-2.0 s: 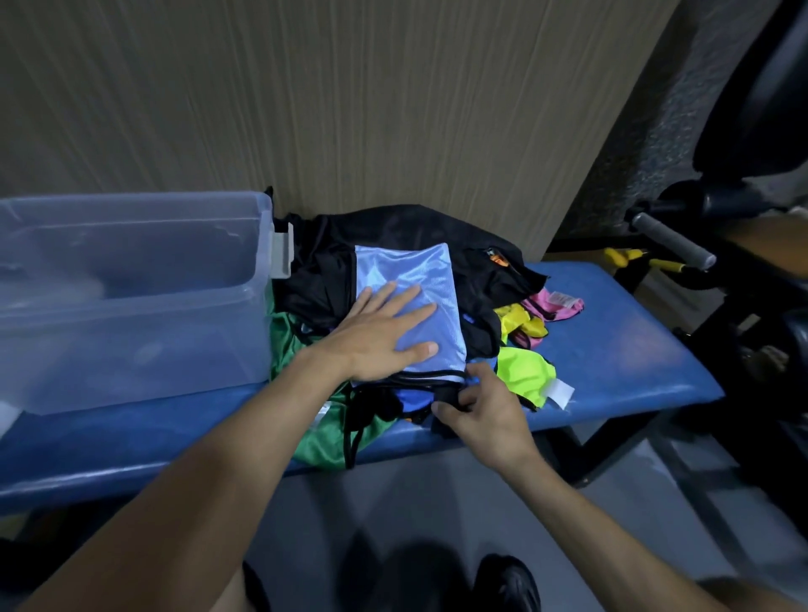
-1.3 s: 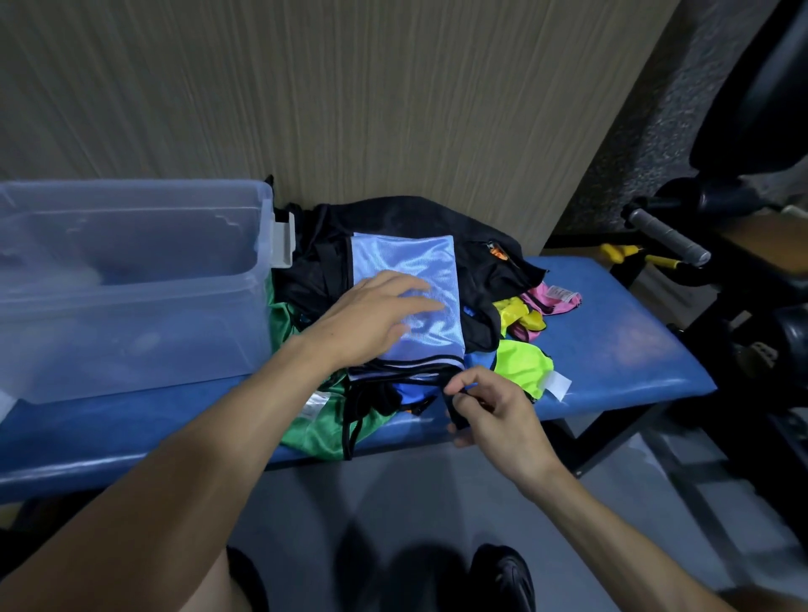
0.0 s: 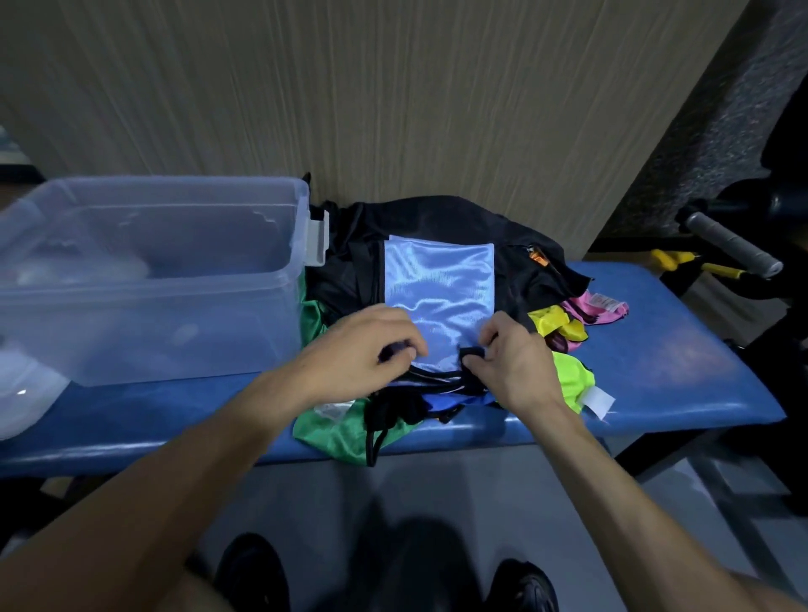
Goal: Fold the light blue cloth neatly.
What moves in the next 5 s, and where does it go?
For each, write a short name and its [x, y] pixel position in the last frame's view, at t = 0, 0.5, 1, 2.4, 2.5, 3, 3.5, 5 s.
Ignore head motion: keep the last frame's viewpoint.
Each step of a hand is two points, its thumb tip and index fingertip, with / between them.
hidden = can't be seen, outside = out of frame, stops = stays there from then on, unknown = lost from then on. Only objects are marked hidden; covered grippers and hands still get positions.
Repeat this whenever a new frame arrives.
light blue satin bib with black trim: [438, 307] [438, 311] [438, 310] [433, 315] [431, 313] [434, 310] [434, 309] [438, 357]
left hand: [417, 350]/[424, 356] [395, 394]/[388, 390] [415, 384]/[404, 385] [400, 336]/[402, 339] [400, 336]/[407, 322] [401, 378]/[407, 331] [393, 356]/[399, 343] [416, 311]/[389, 334]
right hand: [468, 357]/[485, 346] [464, 356]/[473, 365] [436, 395]/[452, 364] [463, 392]/[450, 351] [472, 393]/[451, 352] [475, 385]/[458, 350] [474, 366]/[465, 347] [489, 333]/[494, 339]

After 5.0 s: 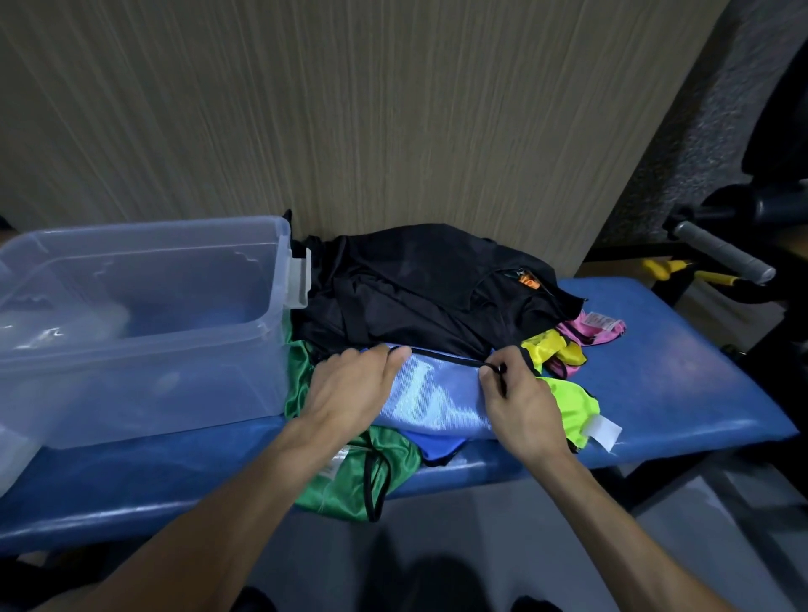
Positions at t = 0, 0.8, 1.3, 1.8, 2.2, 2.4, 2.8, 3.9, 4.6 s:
light blue satin bib with black trim: [433, 395] [433, 391] [433, 390] [435, 387] [452, 391] [453, 391] [452, 390] [460, 370] [640, 314]
left hand: [407, 348]/[380, 372] [382, 335]/[362, 364] [399, 377]/[370, 407] [403, 352]/[390, 373] [431, 366]/[433, 340] [423, 371]/[428, 345] [422, 369]/[427, 346] [421, 346]/[428, 304] [612, 286]/[605, 267]
right hand: [484, 366]/[490, 371] [490, 358]/[495, 368] [493, 358]/[501, 372] [494, 355]/[501, 368] [491, 349]/[499, 365] [490, 352]/[506, 372] [477, 367]/[487, 386] [470, 336]/[492, 334] [664, 275]/[666, 287]

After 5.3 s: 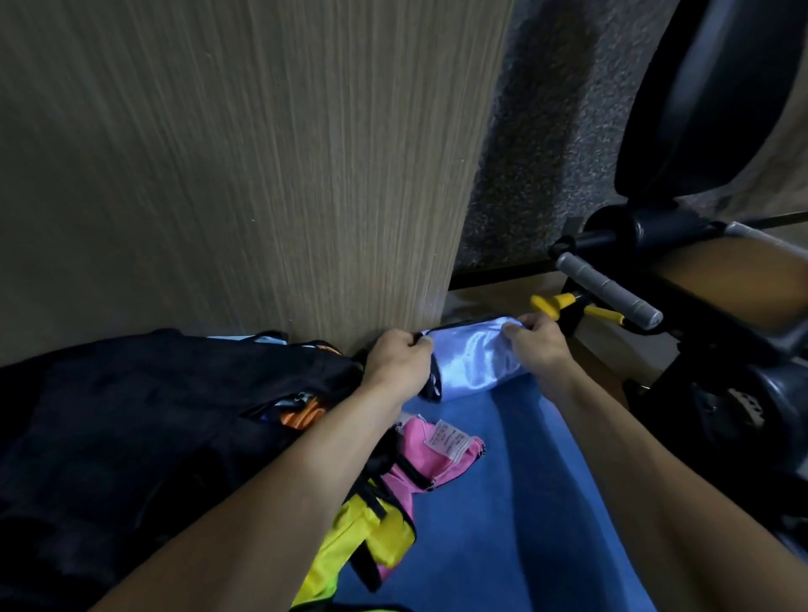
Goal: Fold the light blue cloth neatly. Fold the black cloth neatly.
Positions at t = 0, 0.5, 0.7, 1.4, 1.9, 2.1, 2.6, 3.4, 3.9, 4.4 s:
light blue satin bib with black trim: [472, 357] [468, 358] [468, 356] [469, 360] [481, 355] [474, 355] [466, 378] stops
black cloth bib: [145, 448] [145, 448] [145, 448] [145, 448] [145, 448] [145, 448] [145, 448] [41, 551] [102, 583] [123, 560]
left hand: [424, 339]/[424, 361] [453, 372]/[432, 395] [436, 362]/[423, 394] [424, 341]/[422, 357] [477, 369]/[471, 348] [466, 368]/[463, 338] [49, 548]/[67, 498] outside outside outside
right hand: [506, 321]/[511, 325] [508, 325]/[512, 332] [507, 324]/[514, 330] [504, 325]/[509, 335] [500, 328]/[503, 330] [487, 339]/[491, 347] [295, 482]/[298, 455] unknown

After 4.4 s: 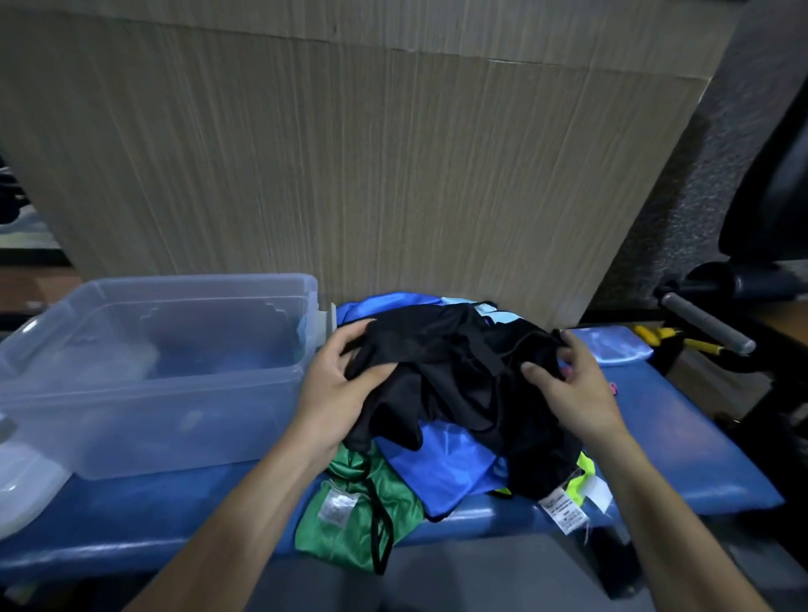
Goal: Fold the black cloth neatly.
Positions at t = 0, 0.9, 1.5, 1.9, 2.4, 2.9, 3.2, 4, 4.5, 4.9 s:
black cloth bib: [461, 376] [449, 386] [443, 383] [451, 389] [450, 424] [462, 433] [453, 439] [326, 493] [297, 497] [312, 505]
left hand: [395, 368]/[380, 325] [422, 453]/[421, 450] [401, 428]/[405, 406] [402, 431]/[412, 409] [398, 312]/[397, 322] [403, 329]/[409, 302] [328, 218]/[372, 232] [338, 188]/[357, 170] [390, 210]/[316, 263] [370, 233]/[342, 275]
right hand: [516, 365]/[555, 332] [530, 389]/[522, 360] [463, 457]/[462, 452] [538, 463]/[534, 453] [593, 409]/[562, 399] [491, 310]/[486, 307] [498, 315]/[483, 301] [345, 257]/[369, 229] [386, 272]/[419, 289] [405, 364]/[384, 351]

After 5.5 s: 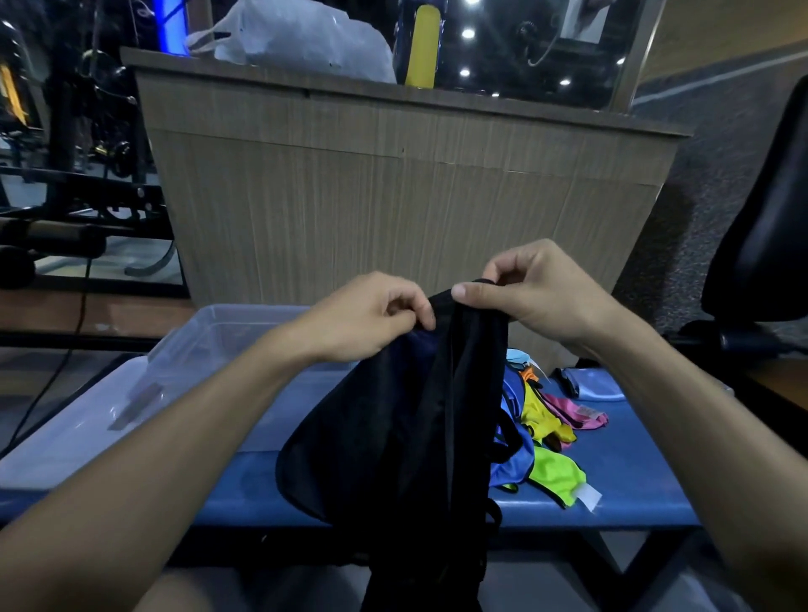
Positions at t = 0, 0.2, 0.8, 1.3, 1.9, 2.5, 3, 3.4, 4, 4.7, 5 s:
black cloth bib: [414, 442] [425, 456] [450, 469] [475, 443] [433, 429] [405, 424] [428, 439] [424, 440] [444, 448] [442, 448] [449, 449]
left hand: [415, 317]/[431, 329] [471, 336]/[443, 341] [454, 339]/[453, 353] [372, 394]/[337, 406] [317, 275]/[330, 292] [310, 238]/[307, 247] [314, 265]/[324, 266] [307, 262]/[315, 262] [321, 295]/[326, 308] [307, 321]/[307, 332] [326, 315]/[323, 324]
right hand: [450, 290]/[483, 310] [441, 302]/[474, 319] [508, 319]/[514, 319] [570, 259]/[581, 264] [630, 310]/[623, 322] [597, 354]/[598, 354] [576, 335]/[597, 343] [614, 356]/[592, 349] [623, 361]/[604, 361] [606, 337]/[574, 338] [573, 324]/[565, 334]

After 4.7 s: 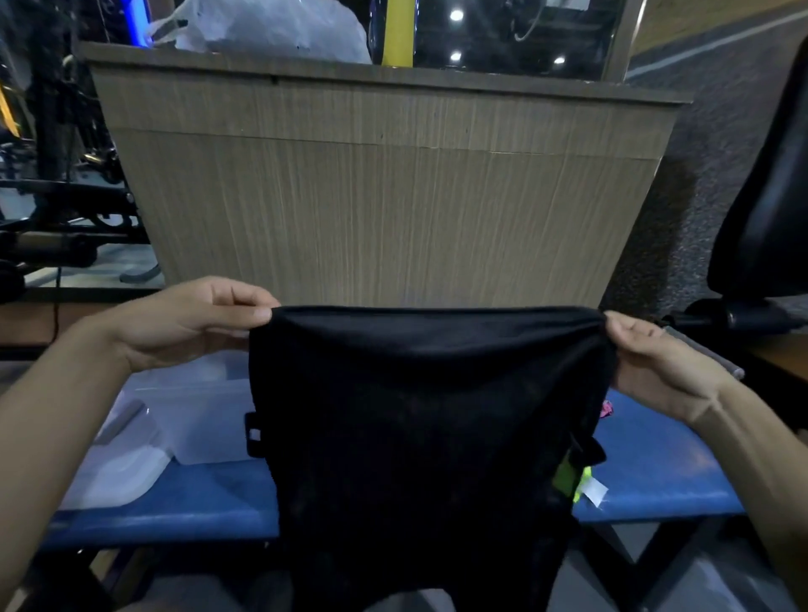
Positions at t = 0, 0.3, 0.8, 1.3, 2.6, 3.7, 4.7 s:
black cloth bib: [429, 454] [439, 453] [423, 484] [402, 492] [411, 501] [492, 452] [491, 450]
left hand: [275, 326]/[278, 337] [298, 318]/[298, 326] [410, 362]/[412, 369] [408, 327]/[416, 347] [409, 316]/[429, 310] [446, 398]/[435, 362] [400, 288]/[375, 297]
right hand: [603, 326]/[570, 327] [569, 312]/[561, 323] [428, 360]/[443, 366] [394, 354]/[419, 356] [429, 348]/[436, 329] [543, 257]/[528, 258] [552, 292]/[555, 309]

